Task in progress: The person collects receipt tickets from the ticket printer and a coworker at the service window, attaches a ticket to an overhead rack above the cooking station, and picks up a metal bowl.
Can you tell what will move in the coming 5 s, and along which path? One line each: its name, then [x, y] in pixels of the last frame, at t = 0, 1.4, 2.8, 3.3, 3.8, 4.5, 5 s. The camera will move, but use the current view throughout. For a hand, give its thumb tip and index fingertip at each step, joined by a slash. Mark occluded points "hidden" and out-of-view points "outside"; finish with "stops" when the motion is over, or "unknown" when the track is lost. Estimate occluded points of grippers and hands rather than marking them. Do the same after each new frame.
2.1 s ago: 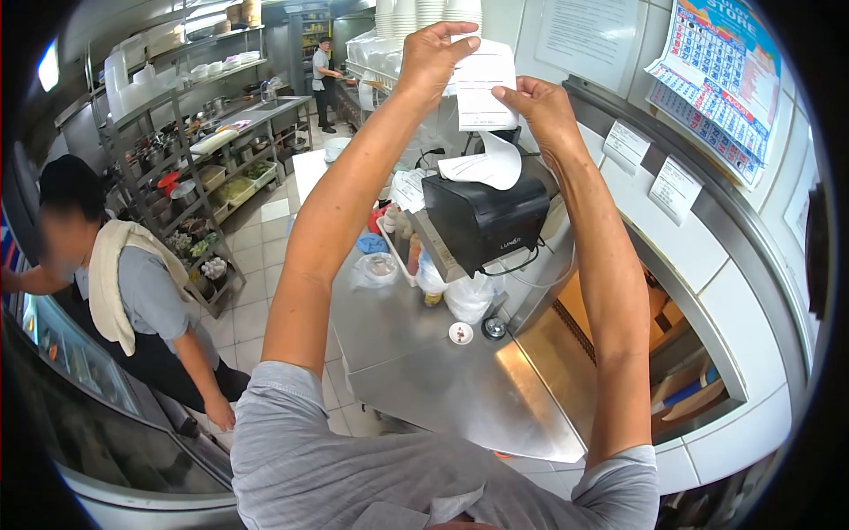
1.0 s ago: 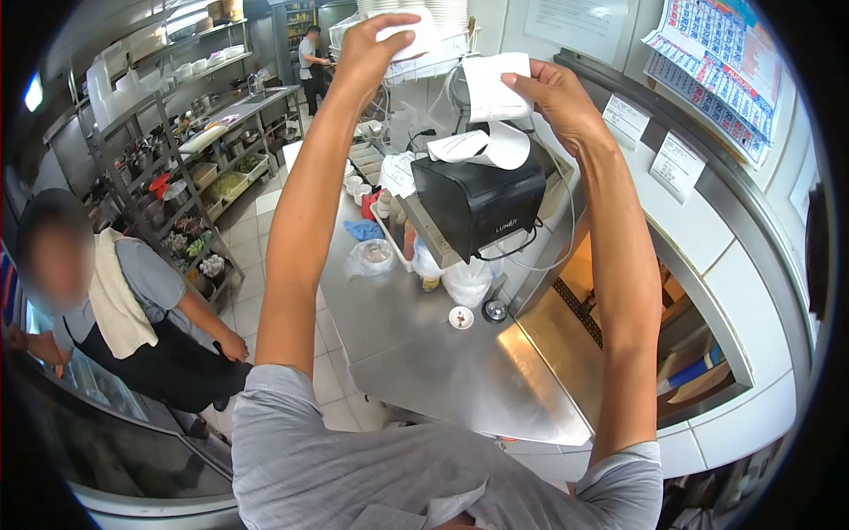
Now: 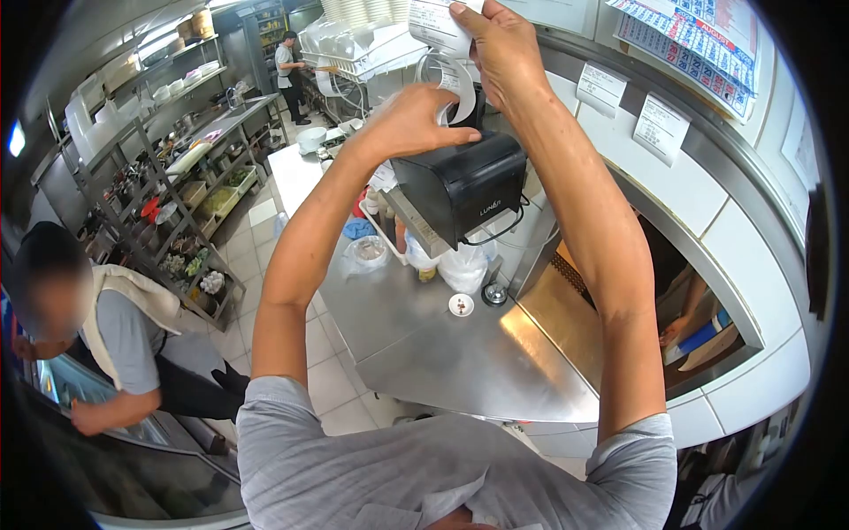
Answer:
white paper receipt ticket: hidden [406, 85] [346, 152] [452, 369] [539, 348] [527, 369] [551, 325]
white printed receipt strip: [442, 40] [410, 83] [305, 105] [427, 326] [437, 381] [449, 398] [422, 393]
left hand: [474, 133]/[455, 105] [391, 66]/[396, 67] [258, 131]/[287, 127] [426, 331]/[424, 321] [445, 382]/[442, 380] [455, 401]/[457, 399] [428, 396]/[431, 394]
right hand: [452, 3]/outside [385, 130]/[399, 122] [384, 217]/[398, 193] [481, 377]/[476, 375] [550, 356]/[548, 357] [543, 374]/[550, 374] [558, 330]/[564, 322]

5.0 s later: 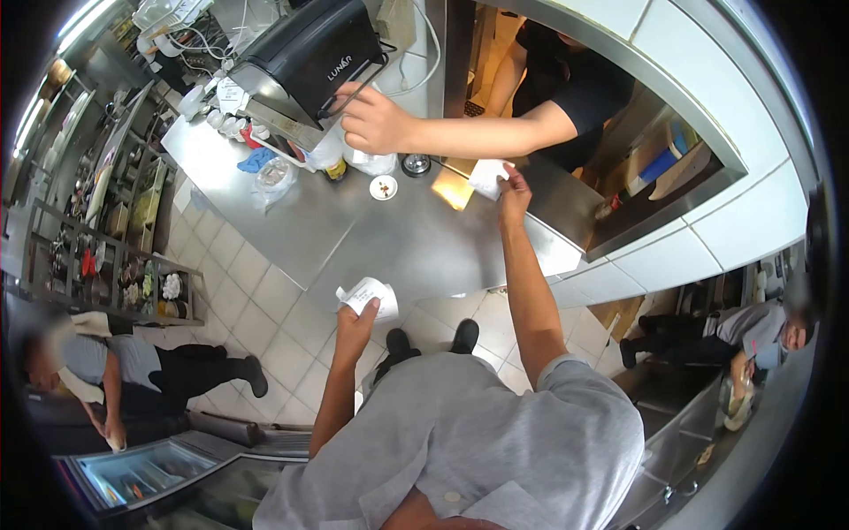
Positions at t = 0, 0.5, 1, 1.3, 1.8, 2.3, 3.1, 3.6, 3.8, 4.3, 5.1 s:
white paper receipt ticket: [488, 178] [498, 172] [484, 110] hidden hidden hidden [471, 140] stops
white printed receipt strip: [369, 298] [374, 302] [367, 309] [362, 315] [362, 312] [370, 291] [398, 261] [416, 252] [412, 234] [395, 240] [391, 265]
white paper receipt ticket: hidden hidden hidden hidden hidden hidden hidden [430, 258] [435, 266] [485, 222] outside
left hand: [375, 299]/[380, 295] [383, 299]/[385, 295] [376, 307]/[378, 304] [371, 312]/[374, 310] [368, 308]/[373, 307] [379, 289]/[383, 285] [406, 276]/[412, 266] [407, 254]/[426, 255] [404, 238]/[424, 235] [388, 236]/[397, 241] [385, 266]/[393, 271]
right hand: [496, 180]/[500, 170] [511, 160]/[518, 156] [488, 114]/[495, 100] [379, 130]/[376, 123] [361, 134]/[362, 124] [460, 123]/[464, 123] [414, 238]/[410, 246] [441, 258]/[439, 257] [446, 269]/[447, 270] [504, 232]/[509, 225] outside

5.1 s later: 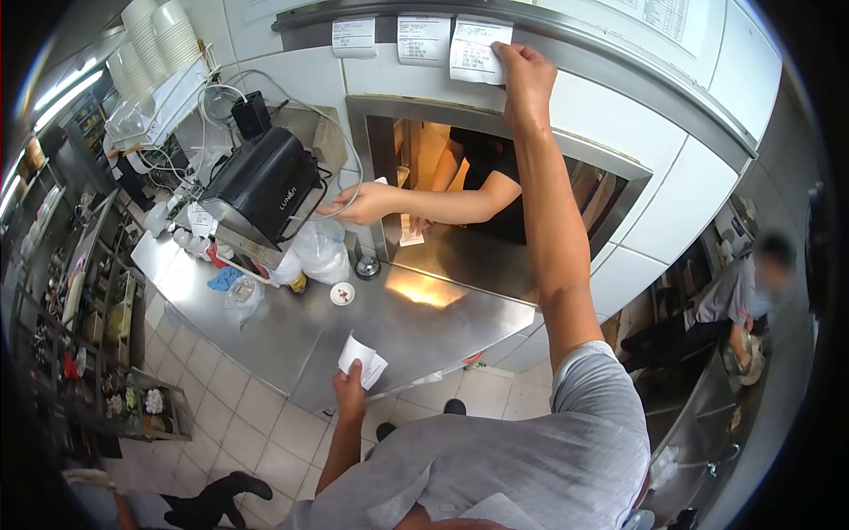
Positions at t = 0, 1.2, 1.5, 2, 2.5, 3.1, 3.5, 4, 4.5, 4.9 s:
white printed receipt strip: [361, 359] [390, 335] [385, 333] [405, 336] [421, 347] [416, 358] [424, 364] [425, 354] [382, 359] [351, 363]
white paper receipt ticket: hidden [421, 323] [433, 322] [450, 328] [467, 339] [458, 343] [445, 346] [435, 337] [347, 389] [273, 425]
left hand: [356, 360]/[364, 364] [420, 359]/[407, 348] [394, 346]/[395, 340] [398, 345]/[395, 317] [416, 345]/[417, 332] [410, 354]/[415, 344] [427, 352]/[430, 354] [427, 348]/[425, 351] [378, 355]/[372, 358] [346, 370]/[347, 369]
right hand: [499, 45]/[495, 52] [430, 324]/[418, 324] [445, 317]/[435, 314] [458, 323]/[449, 322] [476, 336]/[468, 333] [467, 339]/[459, 337] [452, 343]/[444, 343] [449, 329]/[442, 329] [569, 284]/[523, 275] [471, 314]/[421, 308]

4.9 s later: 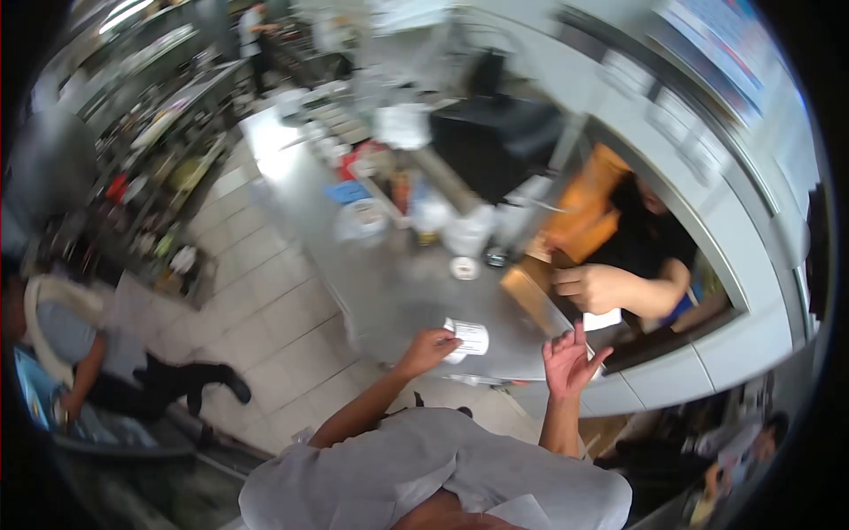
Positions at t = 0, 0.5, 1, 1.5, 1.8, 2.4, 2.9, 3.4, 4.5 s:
white printed receipt strip: [466, 338] [231, 329] [181, 319] [153, 256] [156, 226] [189, 131] [197, 118] [199, 104] [210, 63]
white paper receipt ticket: [349, 359] [235, 348] [186, 322] [157, 254] [162, 224] [231, 96] [293, 5] outside hidden
left hand: [459, 342]/[457, 341] [222, 335]/[231, 336] [173, 328]/[176, 325] [149, 255]/[151, 257] [152, 227]/[154, 231] [189, 133]/[191, 133] [197, 117]/[199, 119] [198, 103]/[200, 105] [207, 66]/[207, 61]
right hand: [611, 348]/[582, 324] [255, 310]/[252, 314] [190, 311]/[192, 311] [161, 251]/[163, 251] [165, 219]/[167, 218] [236, 98]/[234, 94] [294, 11]/[294, 6] outside [235, 59]/[234, 62]

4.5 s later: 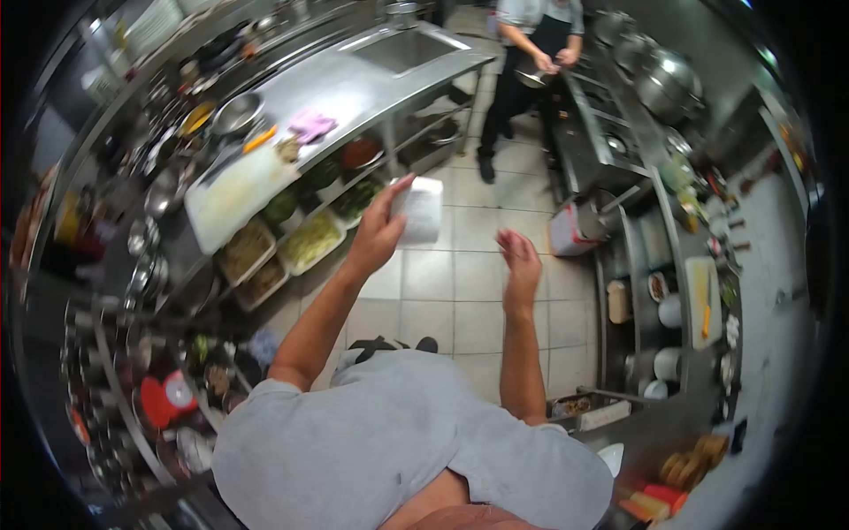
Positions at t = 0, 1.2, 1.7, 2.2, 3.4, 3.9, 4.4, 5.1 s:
white printed receipt strip: [418, 209] [113, 172] hidden hidden hidden hidden hidden hidden
left hand: [402, 218]/[411, 179] [156, 300]/[150, 287] [166, 341]/[168, 337] [164, 330]/[163, 328] [143, 368]/[133, 367] [202, 384]/[198, 390] [212, 393]/[206, 394] [259, 446]/[254, 442]
right hand: [517, 237]/[507, 231] [109, 151]/[109, 149] unknown

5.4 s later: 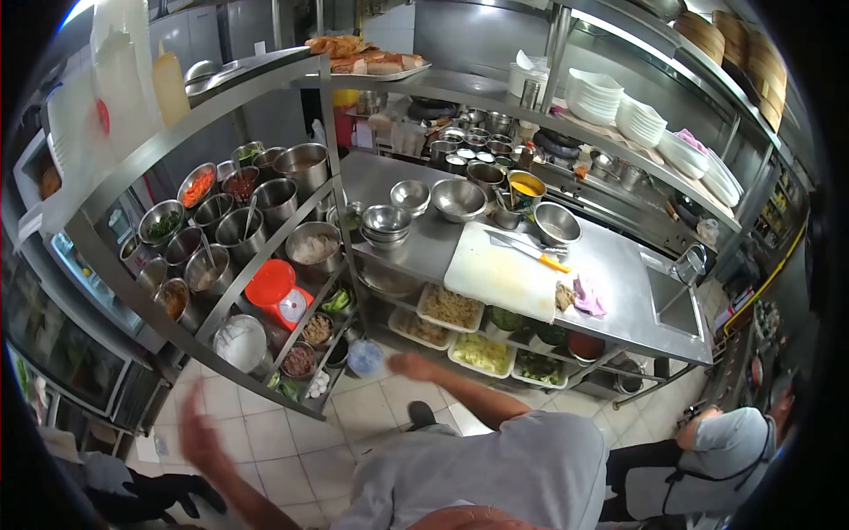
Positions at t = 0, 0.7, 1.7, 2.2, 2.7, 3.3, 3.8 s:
small stainless steel bowl: [410, 197] [410, 197] [410, 197] [410, 197] [410, 197] [410, 193] [384, 197]

